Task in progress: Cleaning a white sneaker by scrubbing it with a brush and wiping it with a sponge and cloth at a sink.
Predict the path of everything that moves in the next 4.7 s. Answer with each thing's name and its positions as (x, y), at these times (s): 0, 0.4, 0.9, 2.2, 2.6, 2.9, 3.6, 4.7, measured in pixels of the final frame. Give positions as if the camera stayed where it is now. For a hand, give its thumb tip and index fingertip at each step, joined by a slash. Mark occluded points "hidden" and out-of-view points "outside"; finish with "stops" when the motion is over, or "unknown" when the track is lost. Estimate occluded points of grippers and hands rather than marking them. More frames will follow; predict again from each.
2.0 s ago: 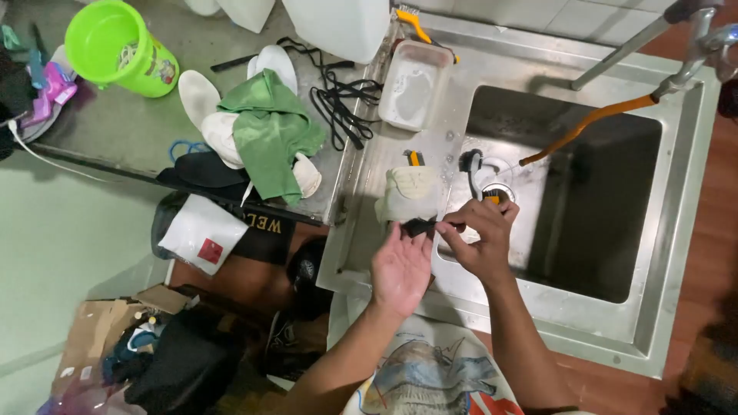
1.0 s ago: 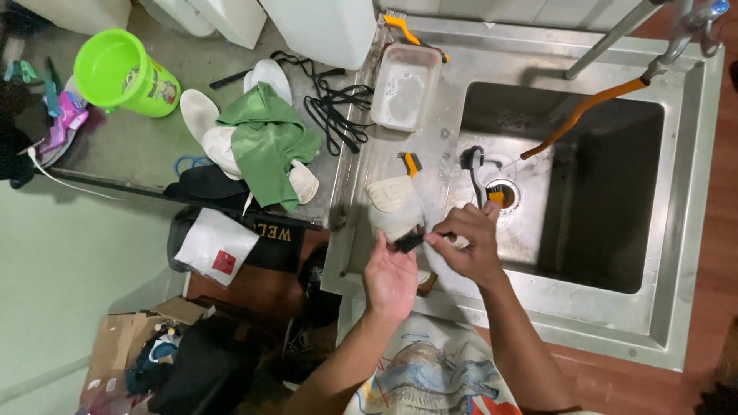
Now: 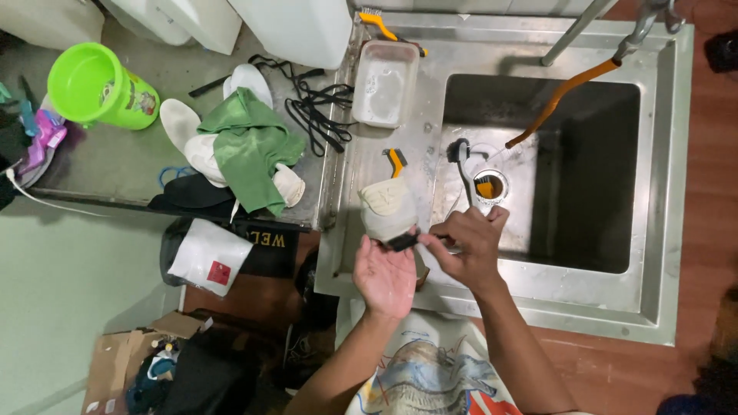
white sneaker: (389, 209) (389, 214) (391, 215) (385, 215) (384, 217) (390, 214) (391, 212) (416, 206)
small black brush: (417, 239) (412, 242) (409, 245) (420, 240) (432, 229) (416, 248) (419, 247) (438, 239)
left hand: (361, 234)/(379, 214) (371, 233)/(389, 213) (371, 236)/(389, 218) (364, 232)/(380, 211) (361, 234)/(377, 214) (369, 230)/(388, 214) (368, 227)/(389, 213) (367, 240)/(406, 234)
right hand: (418, 235)/(430, 239) (412, 240)/(424, 243) (407, 242)/(419, 248) (416, 240)/(426, 246) (426, 227)/(436, 236) (412, 245)/(427, 251) (415, 245)/(427, 253) (444, 233)/(454, 241)

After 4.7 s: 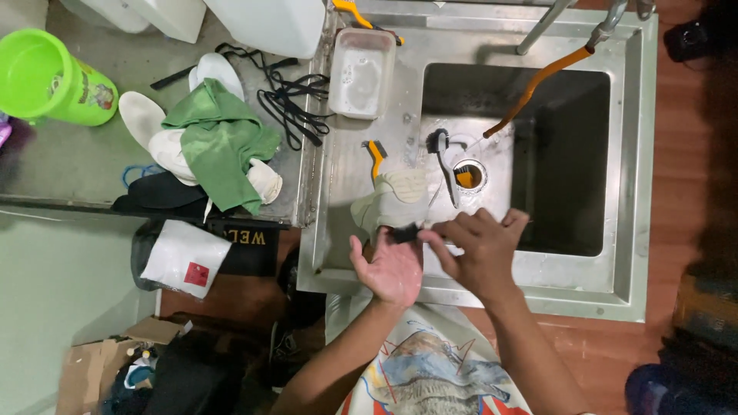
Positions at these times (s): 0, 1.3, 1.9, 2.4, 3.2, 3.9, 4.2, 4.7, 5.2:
white sneaker: (395, 201) (349, 229) (342, 229) (346, 229) (351, 219) (361, 218) (359, 216) (363, 215) (368, 217)
small black brush: (420, 234) (385, 235) (380, 237) (385, 239) (376, 243) (381, 245) (378, 244) (384, 242) (414, 228)
left hand: (348, 238)/(387, 230) (317, 246)/(332, 223) (307, 253)/(318, 228) (311, 249)/(322, 224) (323, 243)/(340, 223) (336, 241)/(357, 224) (335, 236)/(356, 215) (334, 233)/(360, 211) (323, 249)/(348, 217)
right hand: (425, 228)/(435, 235) (385, 229)/(387, 240) (379, 234)/(380, 248) (385, 235)/(384, 247) (379, 237)/(384, 245) (381, 242)/(389, 251) (379, 242)/(383, 252) (383, 241)/(391, 249) (419, 226)/(423, 231)

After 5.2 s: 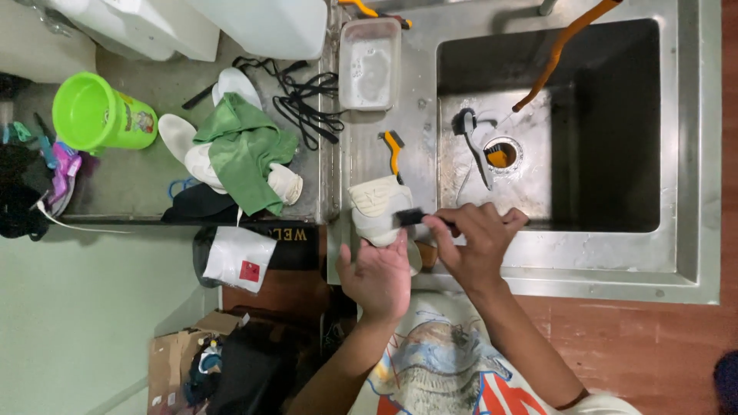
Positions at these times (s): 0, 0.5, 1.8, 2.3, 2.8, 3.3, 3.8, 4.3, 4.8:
white sneaker: (381, 210) (372, 212) (371, 210) (363, 220) (359, 226) (359, 228) (358, 226) (347, 226) (344, 227)
small black brush: (424, 218) (414, 221) (370, 245) (403, 231) (396, 235) (393, 235) (388, 235) (375, 232) (375, 220)
left hand: (338, 245)/(361, 211) (349, 236)/(364, 214) (346, 236)/(364, 230) (330, 242)/(341, 222) (327, 249)/(339, 229) (326, 250)/(338, 229) (326, 249)/(339, 228) (311, 243)/(324, 229) (303, 236)/(318, 223)
right hand: (429, 215)/(434, 220) (415, 219)/(419, 227) (368, 242)/(378, 246) (403, 226)/(405, 237) (394, 230)/(395, 243) (393, 231)/(394, 244) (387, 231)/(388, 244) (376, 233)/(374, 227) (373, 220)/(377, 224)

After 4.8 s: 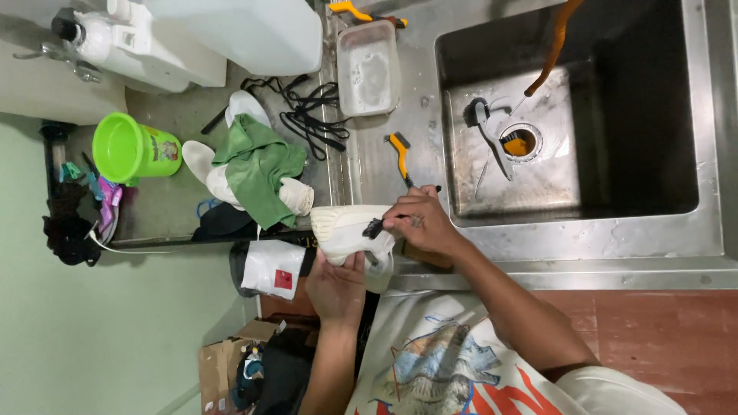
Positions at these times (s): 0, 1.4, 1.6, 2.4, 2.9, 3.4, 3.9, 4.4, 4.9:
white sneaker: (354, 232) (375, 224) (376, 219) (384, 213) (417, 235) (419, 239) (363, 191) (346, 183) (363, 183)
small black brush: (384, 222) (395, 238) (411, 230) (444, 219) (503, 202) (488, 200) (416, 108) (381, 82) (399, 198)
left hand: (314, 243)/(329, 229) (338, 243)/(355, 224) (341, 238)/(359, 221) (345, 227)/(360, 212) (440, 262)/(423, 227) (425, 269)/(424, 230) (323, 200)/(352, 202) (319, 209)/(338, 192) (359, 231)/(365, 195)
right hand: (383, 223)/(387, 226) (391, 238)/(395, 242) (408, 227)/(413, 234) (438, 215)/(443, 220) (507, 197)/(502, 209) (493, 207)/(490, 199) (435, 120)/(426, 105) (401, 81)/(395, 78) (403, 196)/(414, 198)

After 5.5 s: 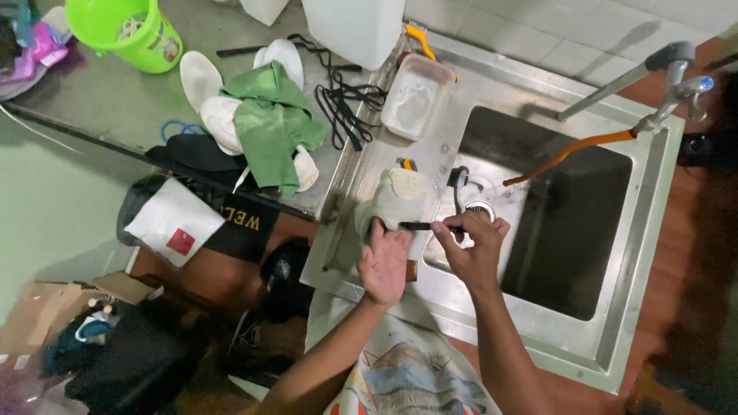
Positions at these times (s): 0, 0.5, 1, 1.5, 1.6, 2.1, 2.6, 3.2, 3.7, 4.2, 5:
white sneaker: (397, 201) (385, 256) (380, 270) (378, 271) (378, 274) (377, 274) (378, 272) (394, 259) stops
small black brush: (428, 226) (430, 282) (408, 286) (404, 294) (418, 276) (418, 276) (411, 278) (438, 281) (431, 275) (425, 279) (426, 281)
left hand: (364, 249)/(380, 219) (420, 315)/(405, 265) (402, 337)/(398, 296) (395, 338)/(392, 296) (389, 341)/(388, 297) (389, 339)/(385, 298) (389, 337)/(384, 295) (410, 300)/(404, 271) (416, 311)/(418, 282) (410, 310)/(411, 285) (411, 318)/(411, 289)
right hand: (431, 225)/(441, 231) (428, 277)/(445, 275) (408, 283)/(421, 286) (403, 291)/(420, 293) (417, 273)/(429, 277) (417, 273)/(427, 278) (409, 270)/(417, 279) (436, 277)/(451, 285) (433, 270)/(450, 275) (423, 276)/(438, 282) (424, 279)/(440, 283)

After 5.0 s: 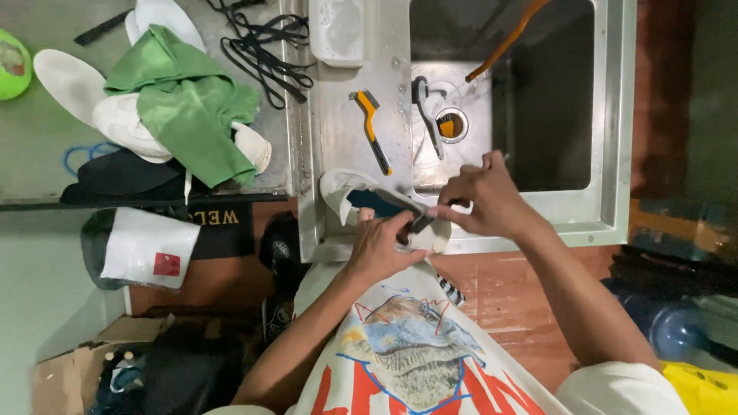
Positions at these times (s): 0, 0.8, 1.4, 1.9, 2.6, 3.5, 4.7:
white sneaker: (390, 206) (387, 208) (382, 207) (382, 208) (382, 216) (351, 241) (354, 230)
small black brush: (430, 216) (426, 212) (419, 233) (425, 233) (427, 220) (385, 233) (408, 182)
left hand: (427, 255)/(416, 227) (422, 251)/(412, 215) (421, 255)/(413, 220) (420, 257)/(412, 221) (411, 263)/(401, 228) (364, 302)/(353, 258) (372, 286)/(353, 239)
right hand: (428, 214)/(445, 211) (431, 206)/(446, 203) (417, 230)/(436, 227) (424, 233)/(438, 226) (425, 219)/(438, 217) (384, 235)/(392, 237) (410, 182)/(409, 191)

